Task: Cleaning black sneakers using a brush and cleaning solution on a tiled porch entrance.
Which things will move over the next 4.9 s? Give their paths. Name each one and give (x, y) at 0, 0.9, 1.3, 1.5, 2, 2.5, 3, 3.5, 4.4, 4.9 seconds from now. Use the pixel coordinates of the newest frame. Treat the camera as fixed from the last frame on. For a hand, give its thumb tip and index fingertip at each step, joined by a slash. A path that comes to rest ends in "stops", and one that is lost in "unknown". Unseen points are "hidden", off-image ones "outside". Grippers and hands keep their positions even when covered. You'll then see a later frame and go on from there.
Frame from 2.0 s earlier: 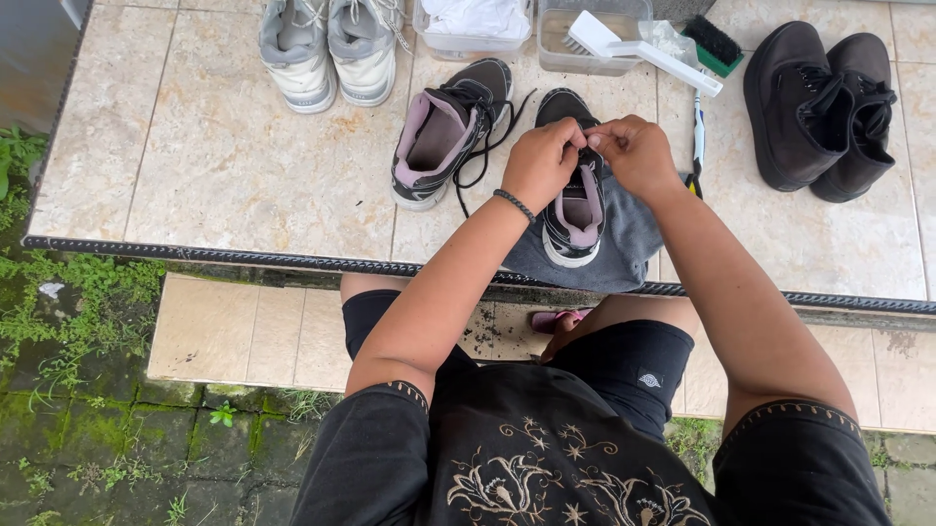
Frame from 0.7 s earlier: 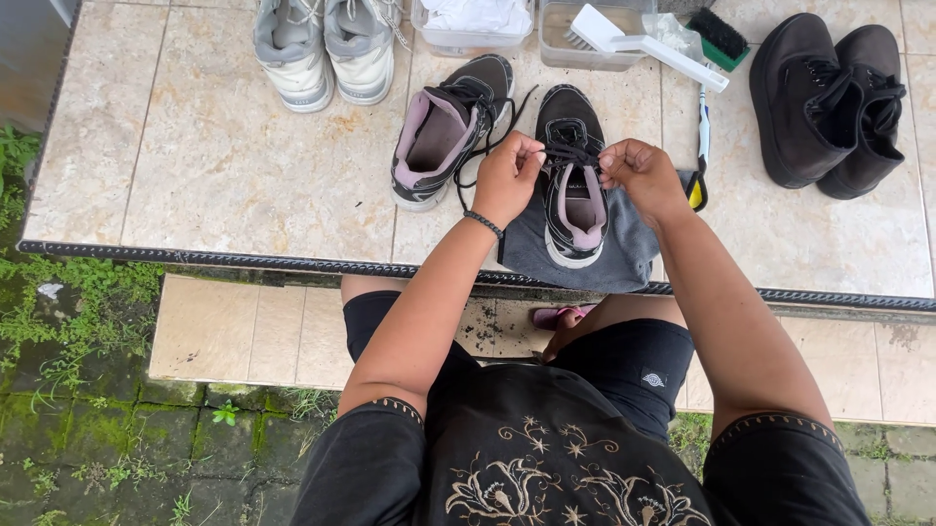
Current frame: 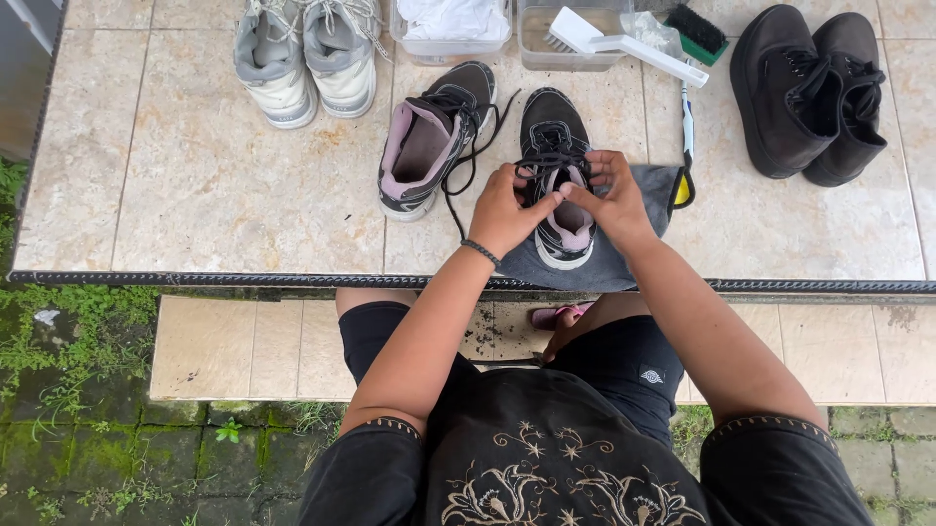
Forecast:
black sneaker with pink lining: (557, 178) (605, 173) (665, 190) (687, 189) (693, 177) (689, 164) (660, 196) stops
black sneaker with pink lining: (434, 139) (434, 139) (434, 139) (434, 139) (434, 139) (434, 139) (434, 139) (441, 135) (588, 174) (580, 157)
gray and yellow cloth: (600, 245) (600, 245) (551, 207) (552, 207) (557, 202) (550, 202) (567, 196) (571, 199) (476, 185) (476, 163)
left hand: (558, 199)/(527, 178) (538, 183)/(538, 166) (517, 205)/(507, 171) (529, 207)/(508, 170) (537, 206)/(505, 161) (549, 210)/(505, 160) (553, 212)/(537, 179) (551, 214)/(534, 184) (474, 189)/(462, 163) (434, 128)/(444, 127)
right hand: (563, 188)/(591, 160) (610, 183)/(614, 162) (673, 192)/(679, 168) (693, 197)/(699, 170) (710, 183)/(716, 163) (706, 167)/(722, 139) (462, 151)/(501, 121) (471, 148)/(494, 113) (616, 171)/(623, 135) (601, 151)/(629, 109)

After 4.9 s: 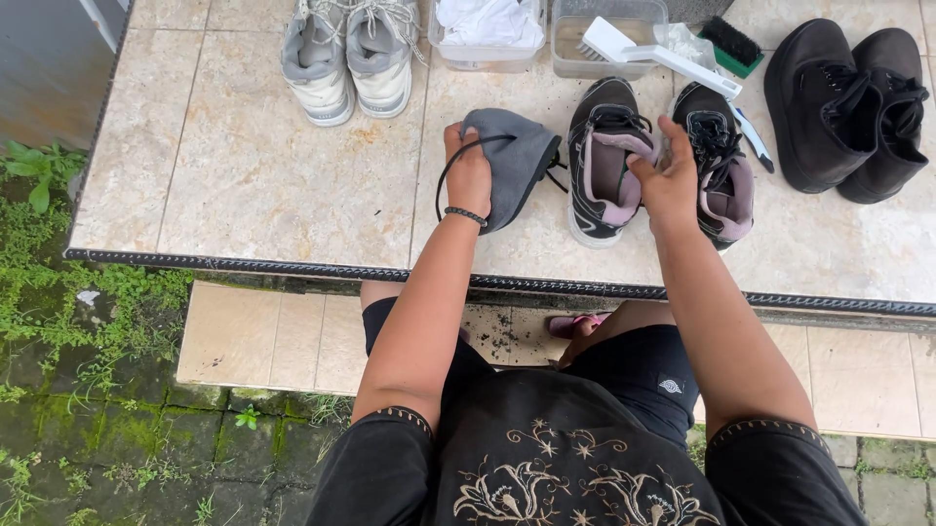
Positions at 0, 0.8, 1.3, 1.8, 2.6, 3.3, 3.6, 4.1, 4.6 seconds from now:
black sneaker with pink lining: (608, 161) (604, 164) (604, 164) (604, 164) (604, 164) (608, 156) (586, 157) stops
gray and yellow cloth: (506, 164) (575, 104) (489, 83) (477, 141) (491, 104) (491, 175) (467, 165) stops
left hand: (466, 129)/(475, 129) (479, 75)/(486, 73) (422, 19)/outside (516, 192)/(507, 201) (429, 75)/(426, 35) (504, 144)/(475, 96) (574, 175)/(552, 142) (571, 183)/(573, 148) (575, 162)/(567, 148)
right hand: (630, 157)/(660, 116) (632, 46)/(637, 14) (640, 20)/(658, 21) (639, 134)/(646, 134) (668, 146)/(673, 149) (635, 160)/(646, 132) (612, 173)/(627, 128) (609, 146)/(605, 136) (593, 154)/(604, 142)

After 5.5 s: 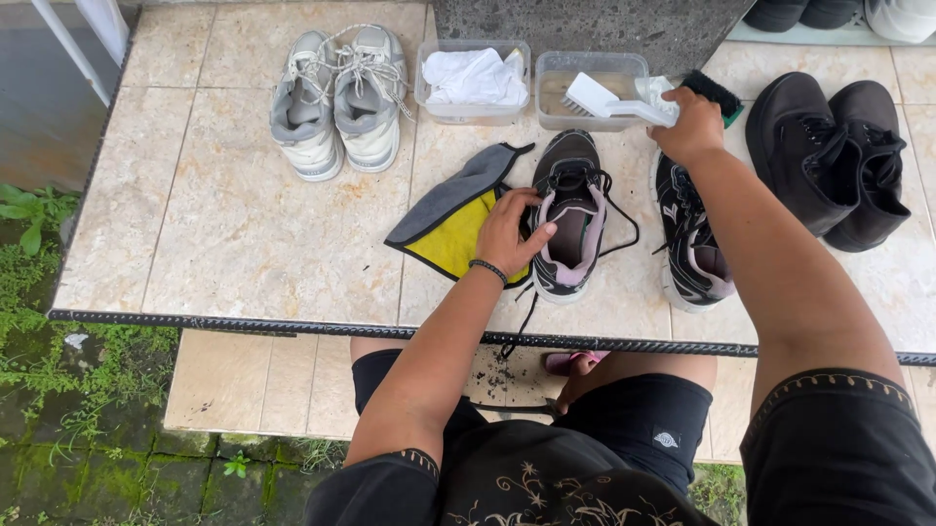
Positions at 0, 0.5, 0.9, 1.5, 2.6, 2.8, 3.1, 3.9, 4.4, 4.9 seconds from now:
white scrub brush: (620, 104) (612, 89) (622, 76) (613, 96) (653, 14) (631, 38) (642, 31) (631, 135) (625, 159) (628, 153)
left hand: (553, 225)/(541, 204) (555, 223)/(543, 203) (557, 223)/(543, 204) (557, 221)/(541, 201) (556, 219)/(541, 202) (561, 222)/(539, 203) (561, 225)/(541, 206) (552, 220)/(543, 198) (547, 207)/(559, 198) (573, 220)/(567, 219)
right hand: (652, 129)/(666, 98) (645, 108)/(650, 86) (656, 101)/(660, 77) (643, 110)/(650, 94) (666, 48)/(669, 47) (657, 75)/(662, 74) (665, 70)/(666, 71) (649, 168)/(654, 148) (664, 188)/(659, 162) (658, 185)/(655, 158)

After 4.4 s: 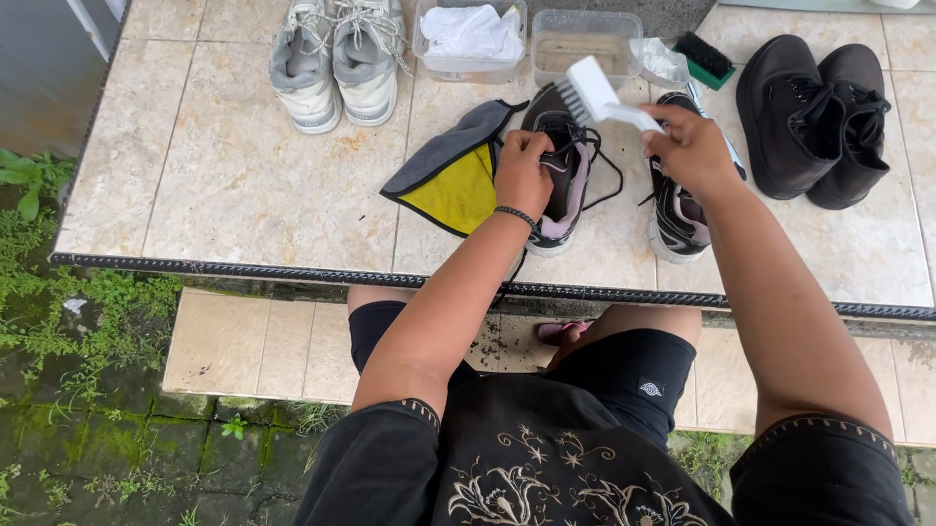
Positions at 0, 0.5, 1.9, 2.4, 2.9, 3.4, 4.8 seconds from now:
black sneaker with pink lining: (559, 169) (565, 175) (570, 185) (573, 180) (577, 181) (576, 179) (564, 174)
white scrub brush: (610, 105) (613, 100) (575, 96) (602, 88) (557, 123) (550, 122) (609, 44)
left hand: (536, 158)/(547, 149) (560, 170)/(554, 168) (547, 186)/(571, 176) (553, 186)/(574, 181) (581, 179)/(571, 184) (581, 176)/(575, 181) (546, 181)/(564, 172)
right hand: (648, 136)/(643, 111) (642, 134)/(640, 107) (612, 120)/(602, 96) (635, 110)/(621, 87) (585, 144)/(572, 122) (584, 142)/(573, 119) (623, 74)/(627, 51)

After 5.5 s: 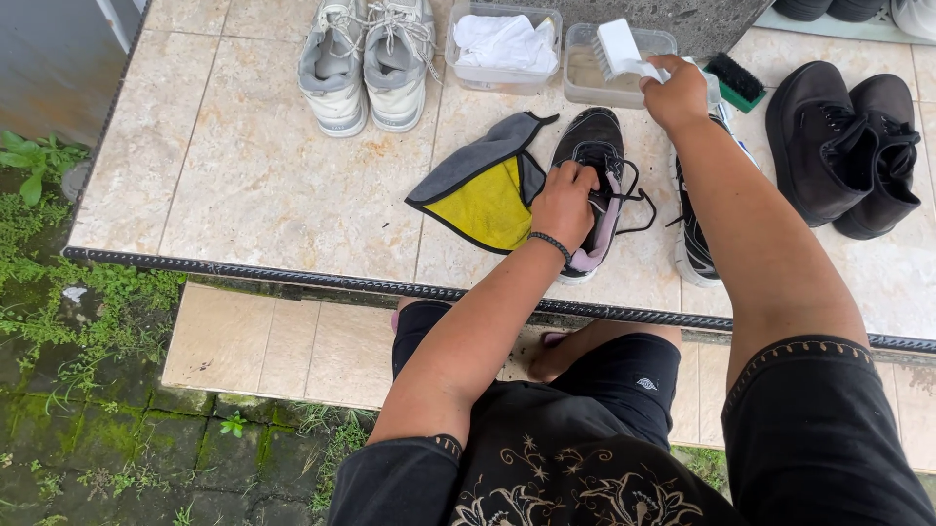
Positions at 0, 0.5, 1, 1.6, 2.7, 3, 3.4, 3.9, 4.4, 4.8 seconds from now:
white scrub brush: (629, 60) (631, 59) (627, 137) (625, 134) (596, 139) (599, 129) (613, 140) (614, 143) (636, 130) (647, 132)
left hand: (574, 198)/(593, 188) (573, 202)/(591, 188) (586, 191)/(589, 188) (589, 188)/(588, 183) (594, 195)/(594, 190) (599, 192)/(595, 194) (599, 192)/(595, 193) stops
right hand: (648, 80)/(649, 60) (648, 93)/(650, 71) (655, 166)/(652, 148) (640, 164)/(638, 145) (614, 171)/(613, 150) (621, 158)/(619, 138) (632, 170)/(631, 151) (641, 170)/(639, 153) (656, 165)/(655, 146) (659, 167)/(662, 150)

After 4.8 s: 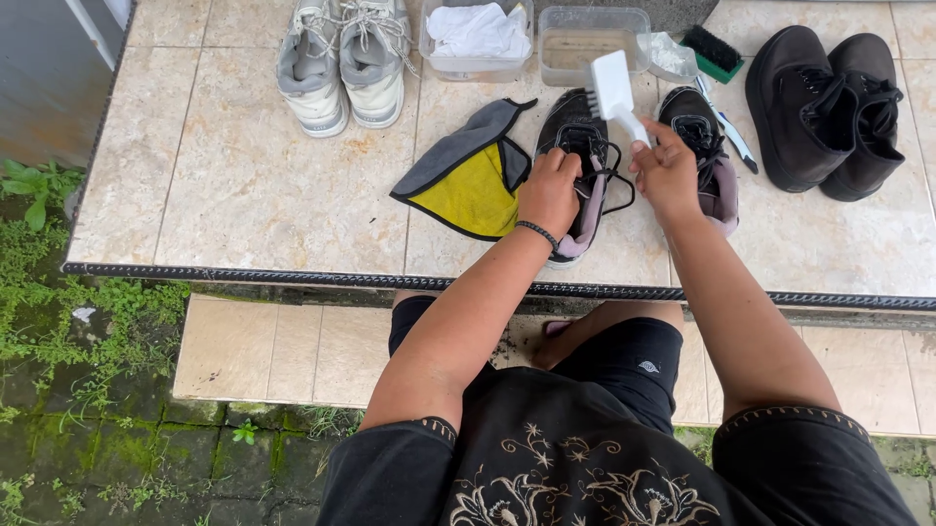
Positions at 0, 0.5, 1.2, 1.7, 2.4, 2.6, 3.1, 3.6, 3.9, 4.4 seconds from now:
black sneaker with pink lining: (576, 175) (573, 182) (563, 175) (562, 176) (559, 172) (563, 172) (561, 173) (563, 178) (564, 177) (549, 171)
white scrub brush: (622, 107) (650, 157) (620, 138) (613, 139) (633, 132) (640, 85) (600, 62) (605, 25) (620, 12) (616, 96)
left hand: (575, 176)/(573, 176) (594, 167)/(584, 167) (564, 170)/(560, 153) (553, 171)/(554, 159) (544, 170)/(540, 150) (545, 175)/(548, 122) (565, 177)/(583, 136) (570, 182)/(584, 165) (586, 179)/(571, 166) (561, 168)/(540, 155)
right hand: (636, 141)/(638, 123) (660, 190)/(662, 172) (624, 169)/(628, 143) (618, 180)/(622, 150) (643, 166)/(646, 139) (647, 114)/(650, 81) (602, 74)/(608, 56) (603, 53)/(614, 30) (617, 50)/(629, 22) (631, 123)/(633, 105)

